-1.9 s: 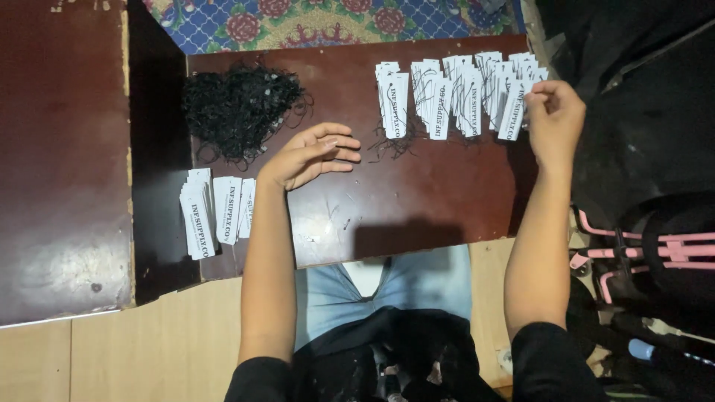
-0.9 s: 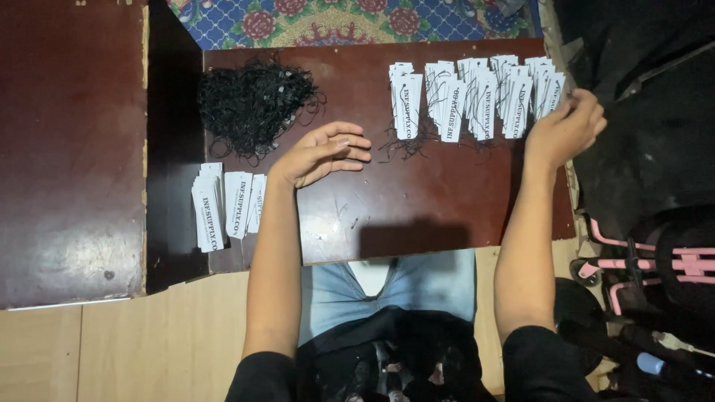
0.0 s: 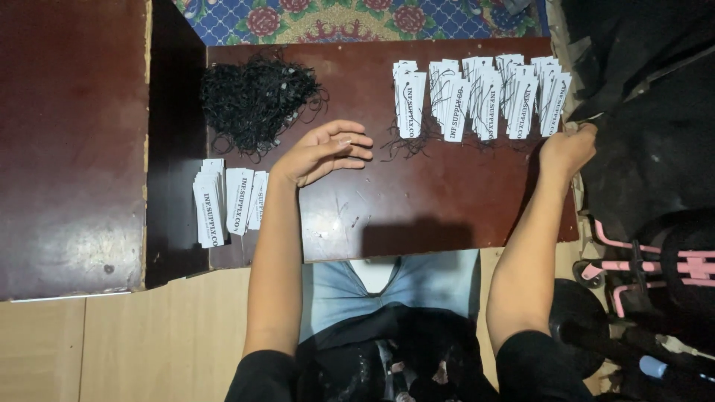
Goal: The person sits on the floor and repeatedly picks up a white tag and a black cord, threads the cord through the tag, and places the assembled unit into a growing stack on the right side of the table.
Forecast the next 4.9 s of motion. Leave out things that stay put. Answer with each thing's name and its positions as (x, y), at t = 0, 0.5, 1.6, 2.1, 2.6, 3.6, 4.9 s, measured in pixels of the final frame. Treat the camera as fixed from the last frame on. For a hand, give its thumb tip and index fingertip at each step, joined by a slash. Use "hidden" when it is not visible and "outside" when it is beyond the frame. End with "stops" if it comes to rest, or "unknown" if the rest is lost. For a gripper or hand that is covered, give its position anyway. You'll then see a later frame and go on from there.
thin black cord: hidden hidden hidden (305, 104) (305, 103) (327, 116) (329, 133)
left hand: (349, 144)/(362, 132) (350, 143)/(364, 132) (339, 132)/(344, 126) (293, 100)/(294, 98) (296, 105)/(293, 90) (312, 102)/(312, 102) (300, 97)/(297, 86)
right hand: (577, 140)/(576, 127) (577, 147)/(574, 129) (483, 114)/(483, 103) (312, 109)/(310, 101) (310, 101)/(311, 101) (350, 120)/(348, 127) (348, 155)/(348, 161)

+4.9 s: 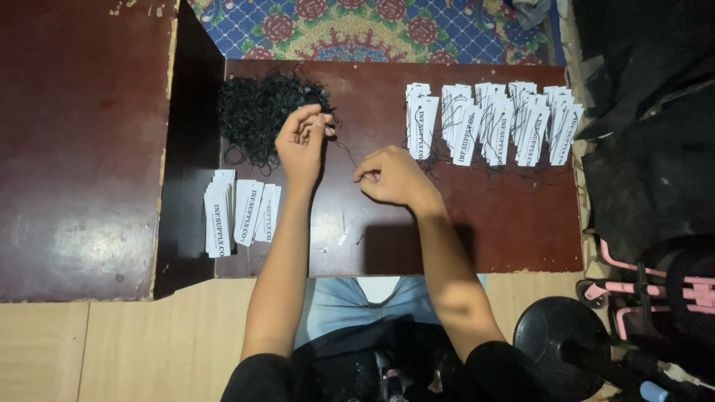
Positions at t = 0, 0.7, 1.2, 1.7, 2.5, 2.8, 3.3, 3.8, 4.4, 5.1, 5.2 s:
white printed tag: (217, 220) (217, 220) (217, 220) (217, 220) hidden hidden (260, 186) (347, 152) (346, 155) (351, 157) (352, 157)
thin black cord: (346, 154) (359, 147) (356, 149) (346, 162) (345, 163) (345, 163) (343, 163) (360, 168) (360, 172) (361, 177) (361, 178)
left hand: (320, 117)/(318, 106) (355, 139)/(348, 106) (348, 143)/(352, 119) (302, 180)/(306, 163) (242, 168)/(252, 170) (225, 169)/(242, 174) (269, 159)/(278, 156) (347, 128)/(350, 117) (350, 130)/(349, 116) (353, 131)/(354, 116) (354, 130)/(355, 117)
right hand: (365, 177)/(363, 182) (362, 136)/(362, 125) (353, 137)/(352, 136) (351, 138)/(351, 139) (353, 138)/(351, 144) (353, 138)/(351, 144) (351, 139)/(349, 145) (352, 135)/(350, 140) (356, 132)/(351, 128) stops

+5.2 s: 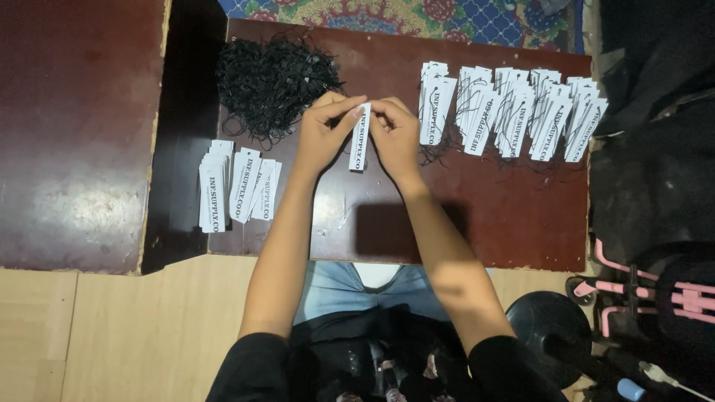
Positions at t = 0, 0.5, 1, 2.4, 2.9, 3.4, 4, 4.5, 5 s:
white printed tag: (360, 137) (361, 139) (358, 140) (369, 135) (378, 126) (385, 120) (398, 111) (397, 114) (388, 101)
thin black cord: (366, 161) (366, 162) (366, 164) hidden (360, 101) (372, 105) (381, 122) (390, 128) (391, 117)
left hand: (363, 108)/(366, 94) (367, 109)/(367, 95) (366, 109)/(367, 102) (371, 110)/(374, 109) (326, 92)/(331, 92) (317, 88)/(321, 88) (370, 120)/(370, 110) (387, 129)/(383, 128) (384, 122)/(380, 121)
right hand: (368, 112)/(361, 104) (368, 111)/(362, 105) (369, 111)/(361, 107) (377, 109)/(367, 103) (391, 106)/(383, 95) (401, 101)/(394, 91) (416, 95)/(411, 84) (414, 97)/(406, 86) (402, 100)/(406, 80)

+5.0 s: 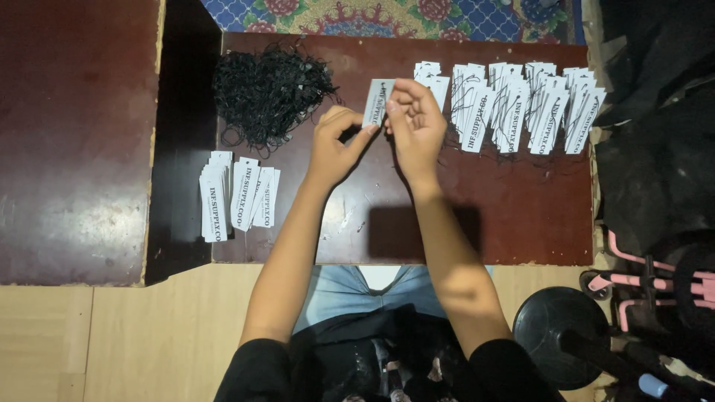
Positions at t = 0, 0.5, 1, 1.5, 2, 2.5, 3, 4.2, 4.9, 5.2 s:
white printed tag: (378, 104) (369, 99) (411, 80) (383, 109) (385, 105) stops
thin black cord: (381, 119) (372, 111) (411, 72) (383, 107) stops
thin black cord: hidden hidden hidden hidden hidden hidden hidden (347, 113) (346, 116) (331, 110)
left hand: (377, 124)/(373, 124) (370, 118)/(366, 116) (381, 132)/(378, 130) (392, 161)/(376, 167) (396, 166)/(370, 169) (390, 158)/(363, 160) (344, 109)/(340, 114) (340, 109)/(339, 116) (335, 101)/(342, 92) (311, 97)/(311, 87)
right hand: (393, 101)/(395, 81) (375, 109)/(374, 103) (422, 96)/(413, 100) (398, 123)/(396, 124) (400, 118)/(401, 114) (396, 114)/(402, 107) (374, 124)/(379, 113) (353, 123)/(352, 113) (364, 115)/(350, 119) (340, 132)/(335, 126)

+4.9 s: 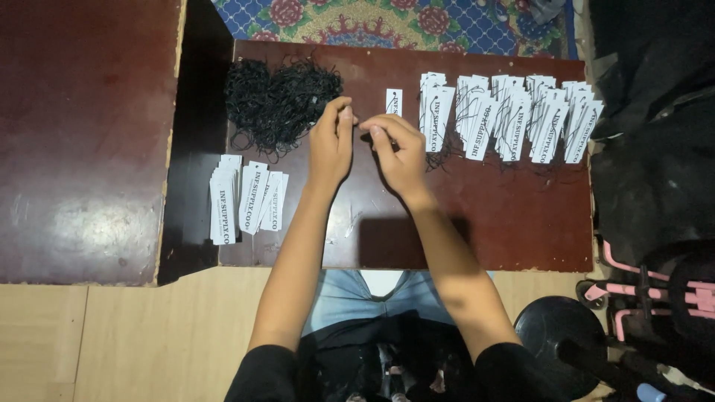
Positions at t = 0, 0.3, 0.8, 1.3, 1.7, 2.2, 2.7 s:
thin black cord: (356, 124) (340, 118) (340, 104) (344, 110) (331, 97) (334, 143) (328, 150)
left hand: (346, 110)/(352, 101) (321, 106)/(321, 96) (333, 109)/(336, 104) (334, 110)/(338, 107) (318, 96)/(335, 95) (326, 98)/(336, 96) (308, 93)/(318, 89)
right hand: (375, 123)/(361, 127) (350, 139)/(345, 133) (333, 59)/(328, 53) (334, 52)/(329, 52) (337, 100)/(345, 99) (339, 189)/(340, 189) (346, 189)/(350, 194)

